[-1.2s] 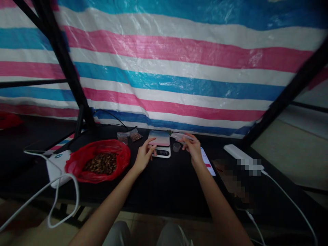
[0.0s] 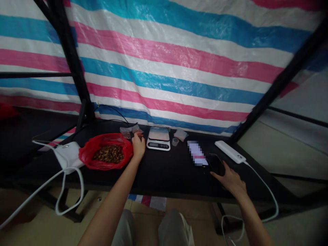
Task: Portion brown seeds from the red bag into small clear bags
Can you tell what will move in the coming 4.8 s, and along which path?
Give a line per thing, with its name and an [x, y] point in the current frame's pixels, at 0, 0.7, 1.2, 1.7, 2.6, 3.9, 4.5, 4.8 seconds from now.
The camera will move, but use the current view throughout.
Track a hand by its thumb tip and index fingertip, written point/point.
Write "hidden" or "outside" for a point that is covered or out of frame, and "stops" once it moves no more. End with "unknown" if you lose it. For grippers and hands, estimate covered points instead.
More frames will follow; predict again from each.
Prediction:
dark smartphone with white charging cable: [216, 165] [217, 163] [219, 163] [232, 170] [220, 162] [220, 158] [219, 160] [219, 161]
left hand: [141, 138]/[142, 134] [142, 139]/[143, 135] [142, 139]/[144, 136] [144, 139]/[147, 138] [140, 133]/[137, 127] [136, 128]/[135, 130] [139, 123]/[138, 127] [140, 122]/[139, 126]
right hand: [212, 169]/[223, 161] [214, 166]/[227, 163] [216, 174]/[230, 166] [232, 173]/[229, 169] [234, 162]/[221, 156] [226, 156]/[218, 153] [219, 154]/[217, 154] [215, 155]/[218, 150]

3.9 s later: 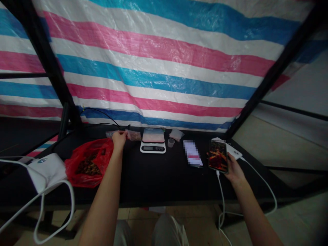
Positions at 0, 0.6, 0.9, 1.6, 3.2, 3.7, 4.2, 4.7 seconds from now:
small clear bag of brown seeds: [133, 135] [132, 135] [133, 133] [142, 134] [143, 136] [142, 136] [137, 134] [145, 137]
left hand: [128, 131]/[127, 134] [130, 126]/[130, 130] [131, 125]/[131, 129] [143, 126]/[142, 129] [144, 127]/[143, 132] [141, 127]/[141, 133] [134, 127]/[136, 132] [145, 129]/[145, 134]
right hand: [224, 153]/[215, 151] [217, 152]/[214, 152] [212, 153]/[215, 148] [183, 138]/[183, 133] [213, 145]/[210, 144] outside [137, 178]/[131, 174] [145, 137]/[143, 136]

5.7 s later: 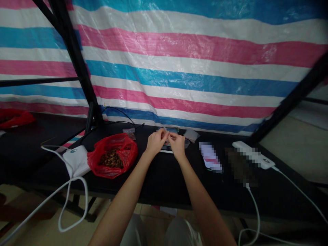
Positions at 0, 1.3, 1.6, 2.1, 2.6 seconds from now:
small clear bag of brown seeds: [167, 140] [165, 138] [150, 132] [117, 138] [110, 144]
left hand: [168, 133]/[166, 135] [161, 134]/[160, 138] [143, 124]/[141, 129] [98, 133]/[104, 135] [110, 139]/[110, 135]
right hand: [167, 133]/[164, 135] [169, 133]/[166, 132] [158, 129]/[153, 129] [122, 139]/[121, 135] [113, 141]/[110, 135]

